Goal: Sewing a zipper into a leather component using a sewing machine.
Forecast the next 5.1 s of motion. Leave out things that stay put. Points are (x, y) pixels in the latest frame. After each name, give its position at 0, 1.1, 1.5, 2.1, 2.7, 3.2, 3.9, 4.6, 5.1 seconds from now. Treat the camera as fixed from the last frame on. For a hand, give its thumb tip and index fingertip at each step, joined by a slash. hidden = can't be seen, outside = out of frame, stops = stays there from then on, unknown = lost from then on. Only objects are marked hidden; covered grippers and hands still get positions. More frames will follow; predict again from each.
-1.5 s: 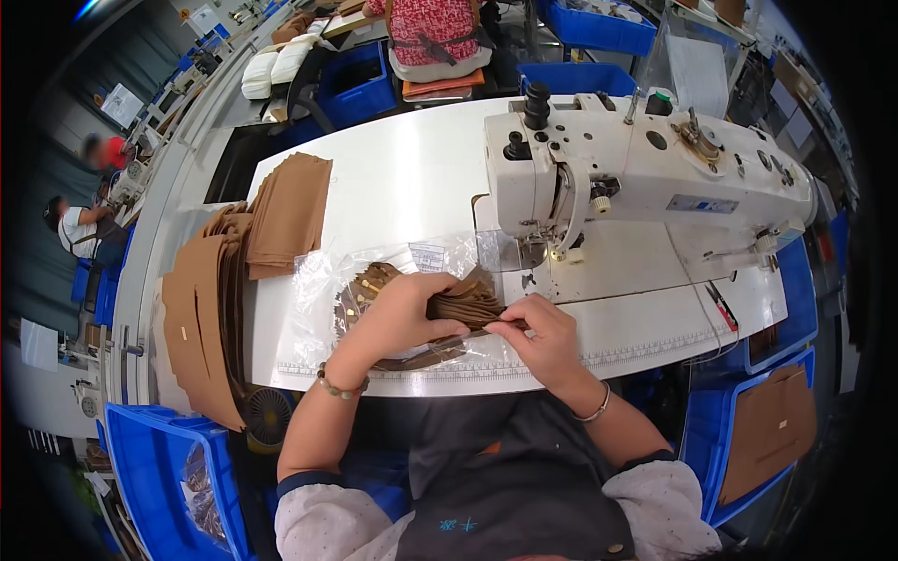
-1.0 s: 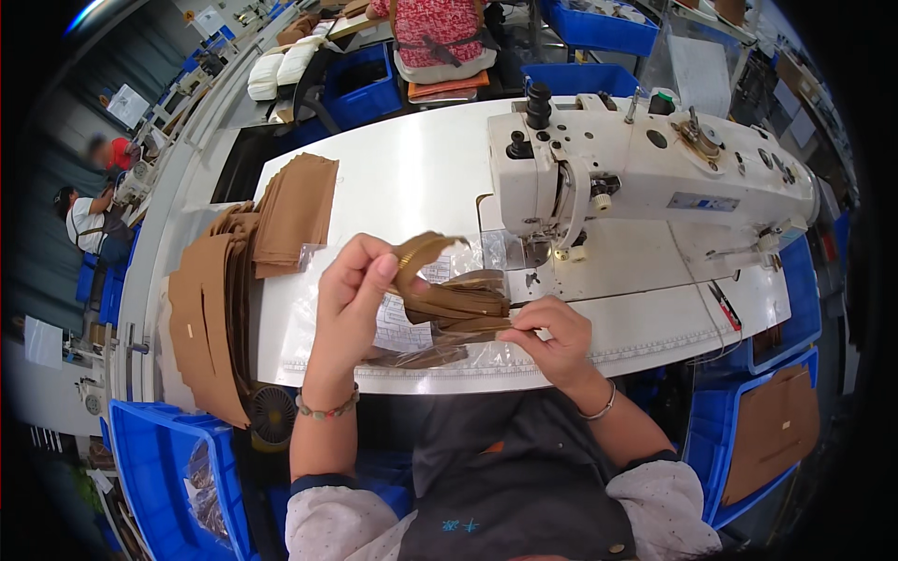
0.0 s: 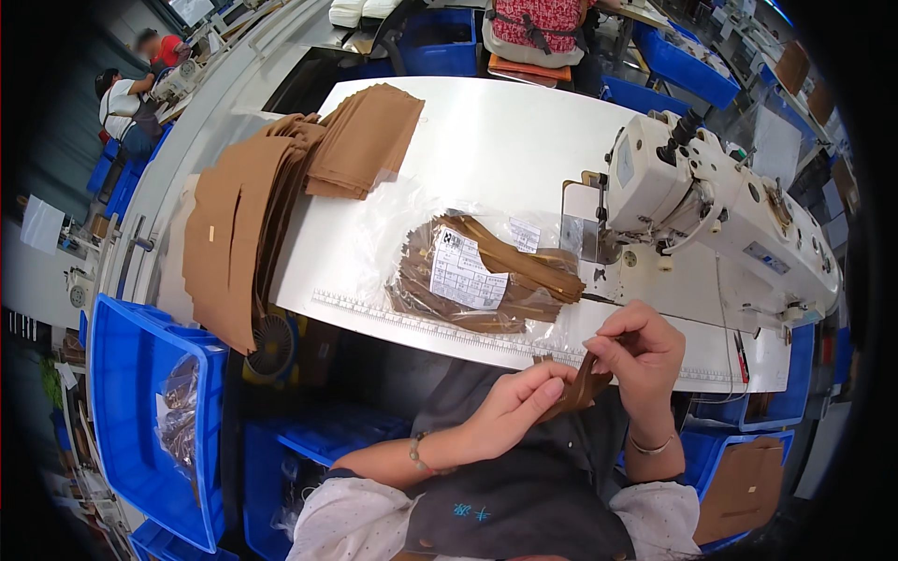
brown zipper with gold slider: (575, 388) (598, 360) (613, 359) (621, 365) (623, 363) (646, 367) (758, 353) stops
red-handled thread snips: (741, 356) (706, 329) (716, 313) stops
left hand: (565, 393)/(579, 385) (581, 375)/(577, 363) (595, 381)/(595, 361) (590, 392)/(592, 364) (587, 358)/(604, 341) (561, 362)/(583, 344) (551, 356)/(563, 345) (560, 364)/(566, 352) (500, 339)/(475, 354)
right hand: (586, 345)/(599, 338) (697, 358)/(709, 337) (664, 358)/(658, 350) (626, 361)/(624, 358) (612, 361)/(606, 359) (663, 354)/(651, 356) (791, 354)/(785, 356) (575, 288)/(572, 276) (497, 291)/(499, 256)

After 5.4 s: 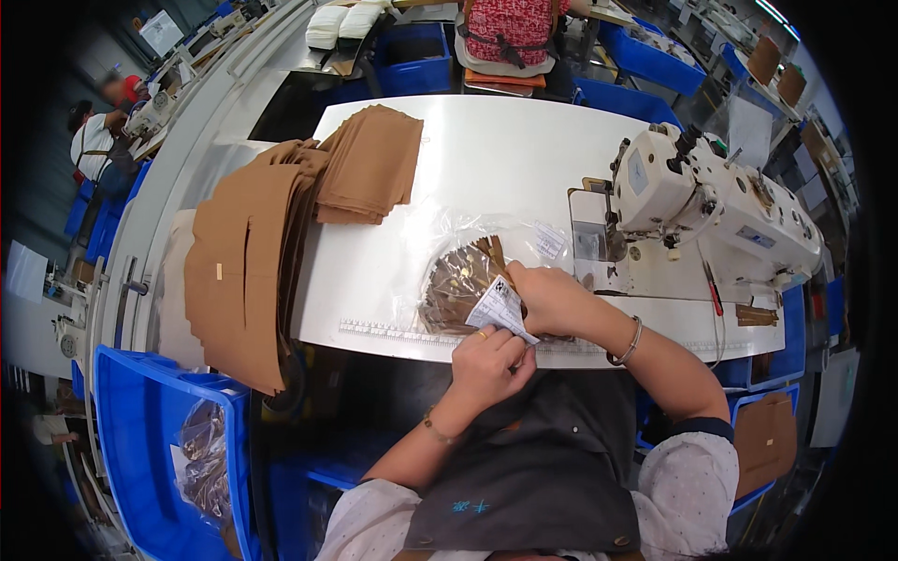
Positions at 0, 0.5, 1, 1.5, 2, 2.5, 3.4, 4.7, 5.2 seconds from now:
bundle of brown zippers: (477, 288) (517, 288) (501, 294) (505, 295) (528, 299) (587, 344) (596, 315) (589, 343) (610, 318)
clear plastic bag with labels: (480, 278) (492, 274) (484, 263) (490, 262) (478, 263) (471, 224) (464, 205) stops
left hand: (528, 346)/(511, 362) (496, 338)/(483, 328) (494, 337)/(490, 323) (488, 337)/(488, 324) (482, 332)/(478, 317) (443, 280)/(437, 272) (522, 423)/(512, 414) (514, 311)/(536, 301) (509, 305)/(518, 303)
right hand: (526, 316)/(519, 285) (525, 304)/(519, 291) (503, 311)/(507, 292) (509, 320)/(502, 295) (527, 322)/(511, 301) (606, 381)/(572, 350) (596, 340)/(581, 315) (587, 376)/(573, 337) (602, 352)/(599, 320)

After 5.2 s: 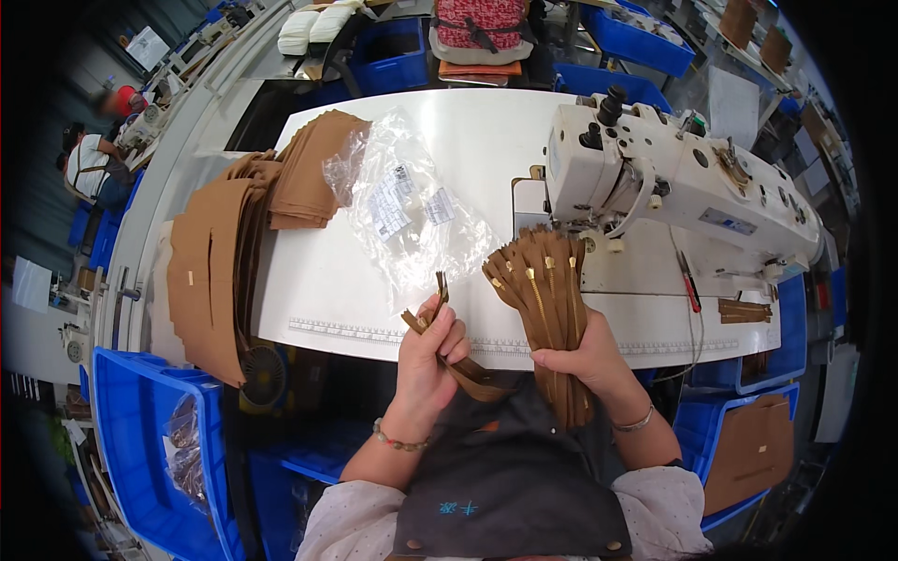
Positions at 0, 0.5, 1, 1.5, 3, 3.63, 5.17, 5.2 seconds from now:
bundle of brown zippers: (551, 317) (542, 315) (524, 301) (486, 313) (733, 320) (739, 311) stops
clear plastic bag with labels: (404, 205) (404, 205) (404, 205) (404, 205) (404, 205) (404, 205) (503, 391) (505, 398)
left hand: (434, 303)/(447, 301) (455, 320)/(475, 301) (462, 319)/(483, 302) (501, 308)/(503, 296) (704, 329)/(721, 292) (591, 302)/(604, 268) (535, 385)/(526, 389) (537, 384)/(529, 386)
right hand: (536, 354)/(537, 319) (527, 353)/(529, 311) (517, 338)/(534, 310) (505, 339)/(504, 318) (757, 302)/(769, 310) (773, 314)/(780, 311) (543, 411)/(540, 404) (537, 428)/(533, 420)

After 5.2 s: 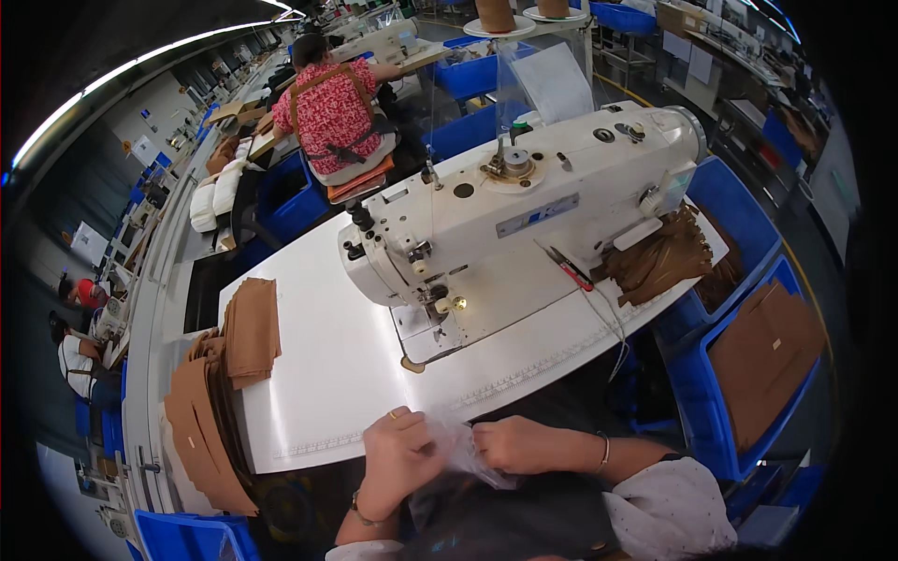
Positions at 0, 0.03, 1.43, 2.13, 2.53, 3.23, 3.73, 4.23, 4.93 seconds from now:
clear plastic bag with labels: (460, 449) (466, 454) (488, 419) (507, 427) (602, 363) hidden hidden hidden hidden
left hand: (452, 437)/(442, 443) (453, 435)/(444, 440) (524, 428)/(520, 417) (564, 421)/(566, 417) (468, 401)/(464, 398) stops
right hand: (488, 453)/(481, 449) (490, 468)/(482, 464) (540, 415)/(553, 406) (569, 437)/(575, 405) (612, 358)/(624, 349) (620, 327)/(622, 330) (668, 242)/(662, 230) (704, 213)/(699, 202) (672, 245)/(672, 228)

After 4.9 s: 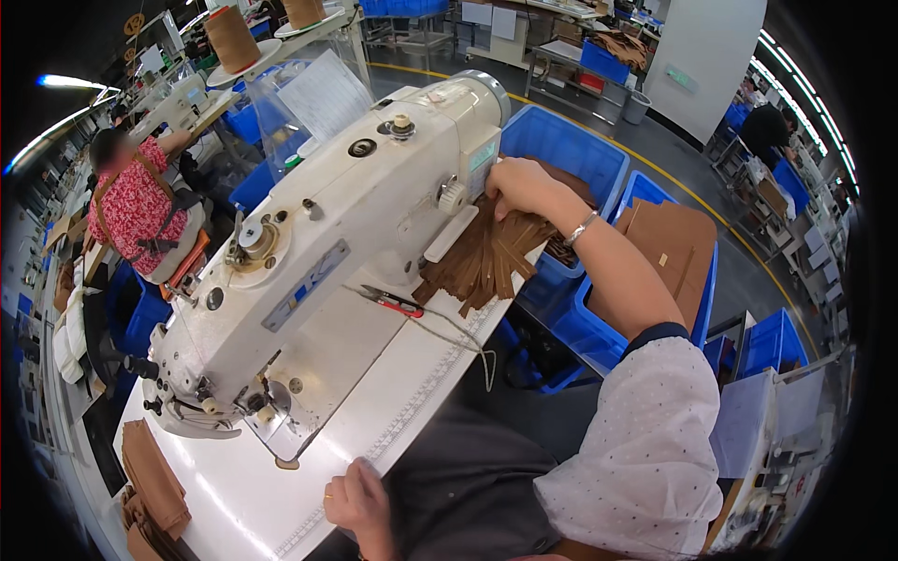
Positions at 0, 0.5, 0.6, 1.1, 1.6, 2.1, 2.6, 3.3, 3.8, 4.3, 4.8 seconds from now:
brown zipper with gold slider: hidden hidden hidden hidden hidden (502, 202) (432, 476) (350, 468) stops
left hand: (356, 465)/(354, 465) (358, 465)/(357, 464) (357, 465)/(356, 464) (360, 464)/(357, 464) (358, 465)/(357, 464) (363, 465)/(359, 462) (427, 486)/(369, 447) (278, 434)/(272, 428) (273, 410)/(269, 411) (290, 426)/(276, 404) (274, 407)/(272, 391)
right hand: (503, 219)/(498, 201) (493, 241)/(495, 224) (481, 251)/(483, 225) (526, 241)/(536, 247) (527, 211)/(519, 201) (534, 188)/(520, 181) (469, 453)/(465, 433) (330, 430)/(312, 433) (340, 437)/(322, 443) stops

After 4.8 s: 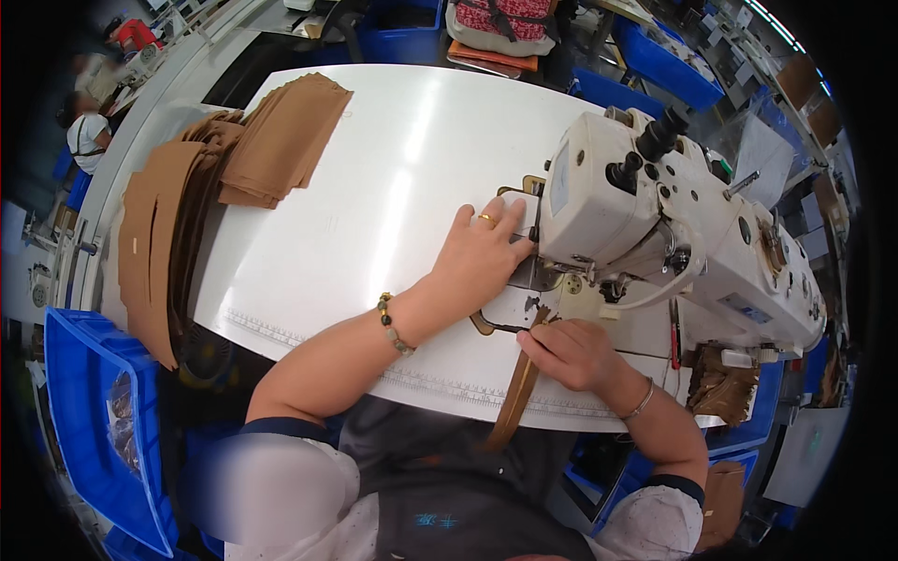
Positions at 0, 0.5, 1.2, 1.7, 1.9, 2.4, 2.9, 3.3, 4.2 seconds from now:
brown zipper with gold slider: (519, 387) (512, 379) (509, 379) (510, 380) (509, 382) (498, 385) (559, 381) (556, 379) (568, 387)
rectangular brown fabric piece: (288, 137) (288, 137) (290, 130) (291, 129) (292, 128) (439, 311) (521, 367) (514, 369) (530, 368)
left hand: (507, 256)/(518, 243) (336, 160)/(329, 151) (292, 150)/(294, 156) (296, 142)/(297, 150) (287, 142)/(287, 149) (403, 307)/(419, 303) (483, 366)/(483, 341) (495, 309)/(492, 300) (491, 335)/(516, 292)
right hand: (536, 349)/(528, 338) (525, 343)/(527, 336) (519, 345)/(529, 340) (517, 346)/(533, 344) (519, 343)/(533, 340) (530, 343)/(522, 330) (552, 328)/(535, 306) (547, 319)/(533, 295) (548, 326)/(530, 304)

